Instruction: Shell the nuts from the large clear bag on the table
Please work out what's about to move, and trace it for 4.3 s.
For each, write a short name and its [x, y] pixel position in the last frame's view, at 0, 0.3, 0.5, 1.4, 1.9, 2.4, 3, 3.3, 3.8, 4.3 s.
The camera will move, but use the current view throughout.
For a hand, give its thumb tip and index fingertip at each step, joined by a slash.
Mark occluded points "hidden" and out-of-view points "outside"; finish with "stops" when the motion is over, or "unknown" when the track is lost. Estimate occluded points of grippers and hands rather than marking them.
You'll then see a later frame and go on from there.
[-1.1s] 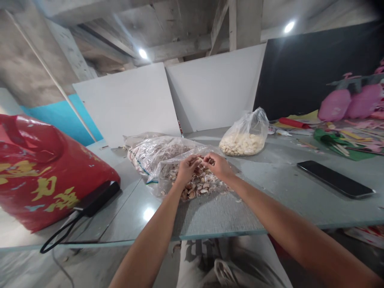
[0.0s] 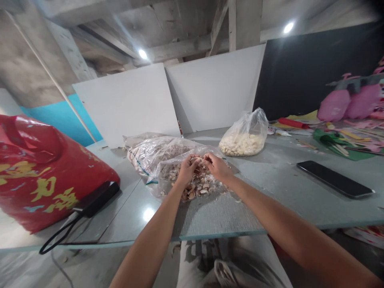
pale nut (garlic-like clove): [199, 159] [196, 158] [200, 160] [201, 160] [201, 159] [200, 158] [197, 157] [191, 155] [199, 160] [200, 161]
left hand: [200, 159]/[198, 158] [198, 158]/[196, 157] [200, 161]/[199, 158] [203, 161]/[201, 159] [202, 159]/[200, 159] [202, 160]/[203, 157] [199, 159]/[198, 154] [194, 156]/[192, 150] [200, 160]/[199, 157] [202, 164]/[201, 159]

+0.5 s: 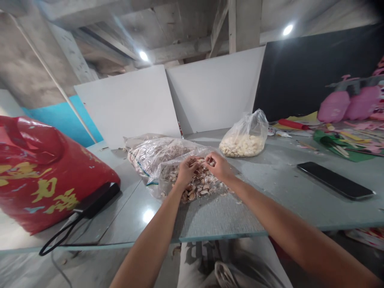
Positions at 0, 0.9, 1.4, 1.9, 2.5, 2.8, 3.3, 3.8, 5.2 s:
pale nut (garlic-like clove): [200, 161] [201, 161] [201, 160] [200, 159] [198, 158] [191, 156] [199, 161] stops
left hand: [201, 162]/[200, 160] [203, 163]/[202, 160] [202, 160]/[200, 160] [203, 161]/[203, 158] [199, 160]/[199, 155] [194, 157]/[193, 151] [200, 162]/[199, 158] [202, 165]/[201, 160] [203, 163]/[204, 160]

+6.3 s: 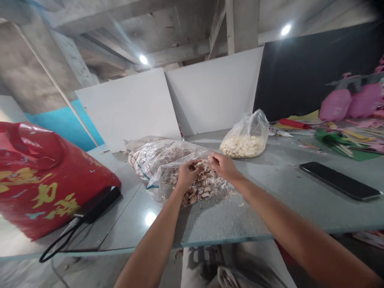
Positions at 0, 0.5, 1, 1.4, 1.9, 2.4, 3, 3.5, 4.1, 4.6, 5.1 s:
left hand: [202, 166]/[201, 162] [203, 170]/[205, 166] [200, 163]/[201, 158] [203, 167]/[204, 163] [203, 169]/[206, 165] [204, 167]/[205, 166] [201, 163]/[200, 161] [201, 168]/[202, 165] [199, 161]/[199, 160] [193, 159]/[192, 159] [202, 164]/[202, 158]
right hand: [210, 160]/[209, 163] [206, 168]/[202, 167] [211, 163]/[206, 160] [206, 164]/[201, 161] [206, 166]/[201, 164] [208, 166]/[205, 167] [208, 162]/[204, 159] [207, 166]/[203, 166] [210, 164]/[208, 164] [208, 165]/[203, 162] [205, 164]/[203, 161]

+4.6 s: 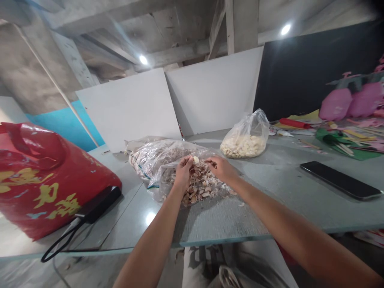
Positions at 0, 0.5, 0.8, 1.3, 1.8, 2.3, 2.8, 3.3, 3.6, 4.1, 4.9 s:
pale nut (garlic-like clove): [196, 160] [202, 161] stops
left hand: [194, 158]/[193, 159] [202, 163]/[203, 158] [203, 164]/[203, 158] [202, 164]/[203, 162] [203, 165]/[203, 162] [202, 164]/[202, 161] [204, 166]/[203, 162] [202, 165]/[202, 160] [202, 165]/[202, 160] [201, 163]/[202, 159] [202, 164]/[204, 162]
right hand: [209, 165]/[204, 162] [206, 163]/[203, 160] [205, 164]/[206, 165] [206, 164]/[203, 162] [208, 163]/[205, 164] [207, 165]/[203, 165] [209, 165]/[209, 170] [205, 167]/[206, 167] [205, 166]/[206, 167] [207, 164]/[202, 162] [208, 165]/[208, 169]

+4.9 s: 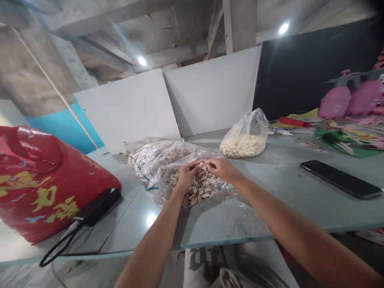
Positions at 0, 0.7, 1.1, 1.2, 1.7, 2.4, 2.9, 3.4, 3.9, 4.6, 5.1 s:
right hand: [207, 165]/[207, 169] [207, 166]/[207, 170] [206, 164]/[205, 167] [206, 164]/[204, 166] [208, 166]/[208, 169] [211, 161]/[206, 160] [204, 166]/[204, 164] [204, 168]/[206, 169] [204, 167]/[205, 165] [205, 166]/[207, 166] [205, 166]/[207, 168]

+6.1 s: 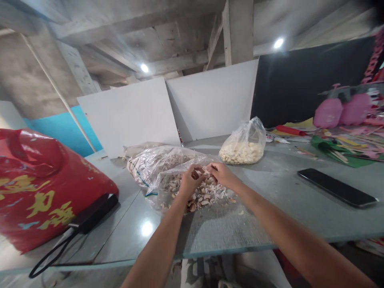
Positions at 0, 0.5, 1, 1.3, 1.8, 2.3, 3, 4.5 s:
brownish unshelled nut (garlic-like clove): hidden hidden hidden hidden [197, 173] [202, 167] [203, 172] [205, 172]
left hand: [205, 176]/[202, 170] [198, 170]/[198, 178] [189, 185]/[192, 185] [185, 194]/[189, 190] [201, 177]/[204, 172] [204, 170]/[204, 166] [206, 173]/[204, 171] [205, 175]/[204, 171]
right hand: [207, 167]/[206, 171] [250, 130]/[251, 134] [213, 154]/[212, 159] [200, 182]/[199, 182] [203, 171]/[208, 180] [207, 166]/[208, 170] [204, 172]/[207, 172] [206, 172]/[208, 173]

